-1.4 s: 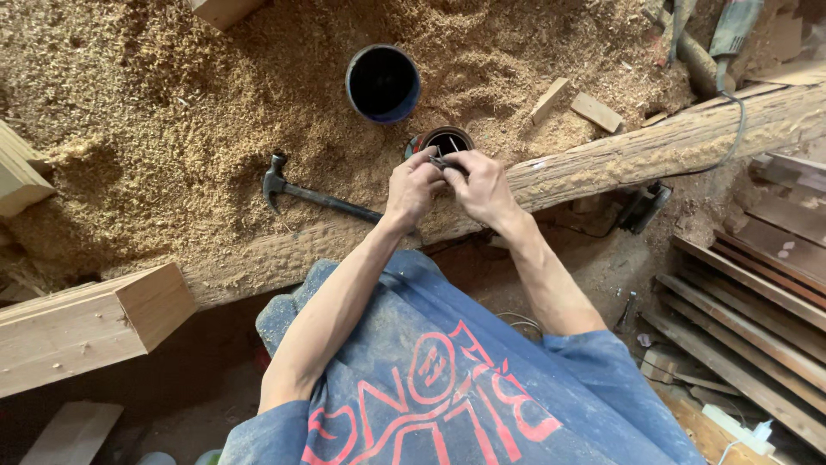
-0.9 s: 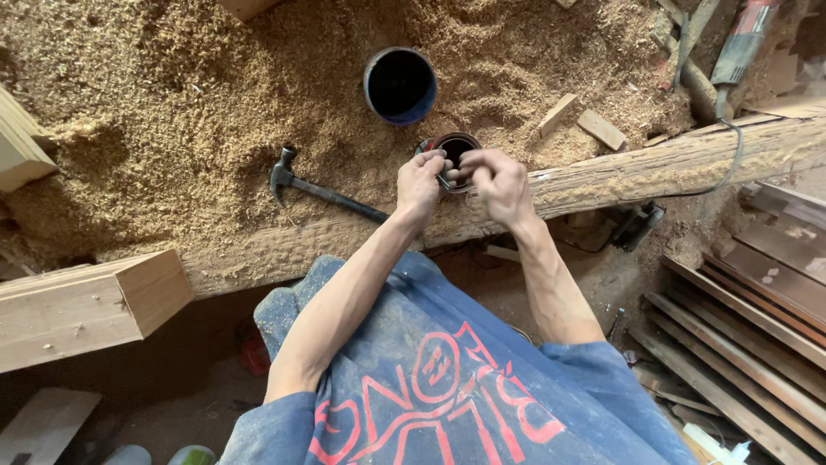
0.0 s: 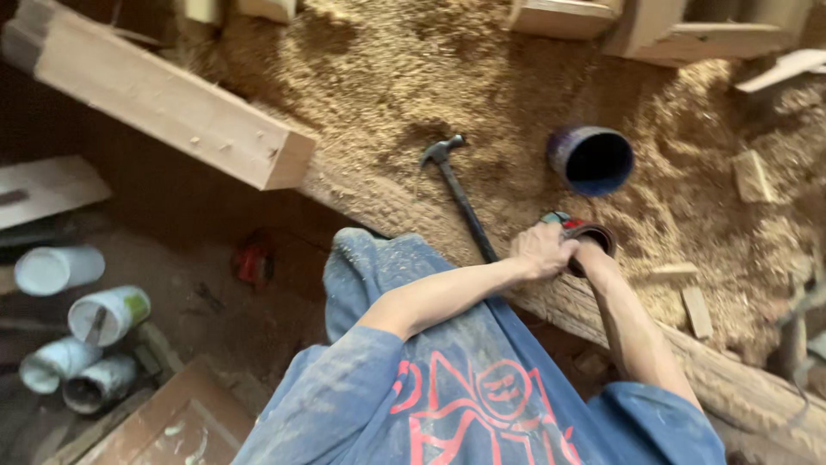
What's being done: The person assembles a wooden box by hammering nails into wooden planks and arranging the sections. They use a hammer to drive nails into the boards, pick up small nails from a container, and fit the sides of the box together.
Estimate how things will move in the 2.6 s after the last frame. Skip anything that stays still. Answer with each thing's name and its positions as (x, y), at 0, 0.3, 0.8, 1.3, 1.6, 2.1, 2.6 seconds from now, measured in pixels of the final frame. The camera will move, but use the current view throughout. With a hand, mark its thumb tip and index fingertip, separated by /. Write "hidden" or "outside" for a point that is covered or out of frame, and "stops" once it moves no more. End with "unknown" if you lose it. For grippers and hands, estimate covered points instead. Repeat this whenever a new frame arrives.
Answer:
small metal nails: hidden hidden (601, 232) (607, 250) (606, 254) (589, 251) hidden
left hand: (580, 242)/(559, 233) (576, 234)/(559, 230) (580, 220)/(569, 212) (589, 233)/(582, 221) (586, 247)/(589, 227) (586, 258)/(587, 248) (498, 249)/(496, 243)
right hand: (554, 241)/(550, 238) (563, 242)/(558, 241) (615, 230)/(606, 232) (621, 249)/(612, 243) (618, 251)/(609, 249) (598, 245)/(587, 252) (504, 238)/(514, 221)

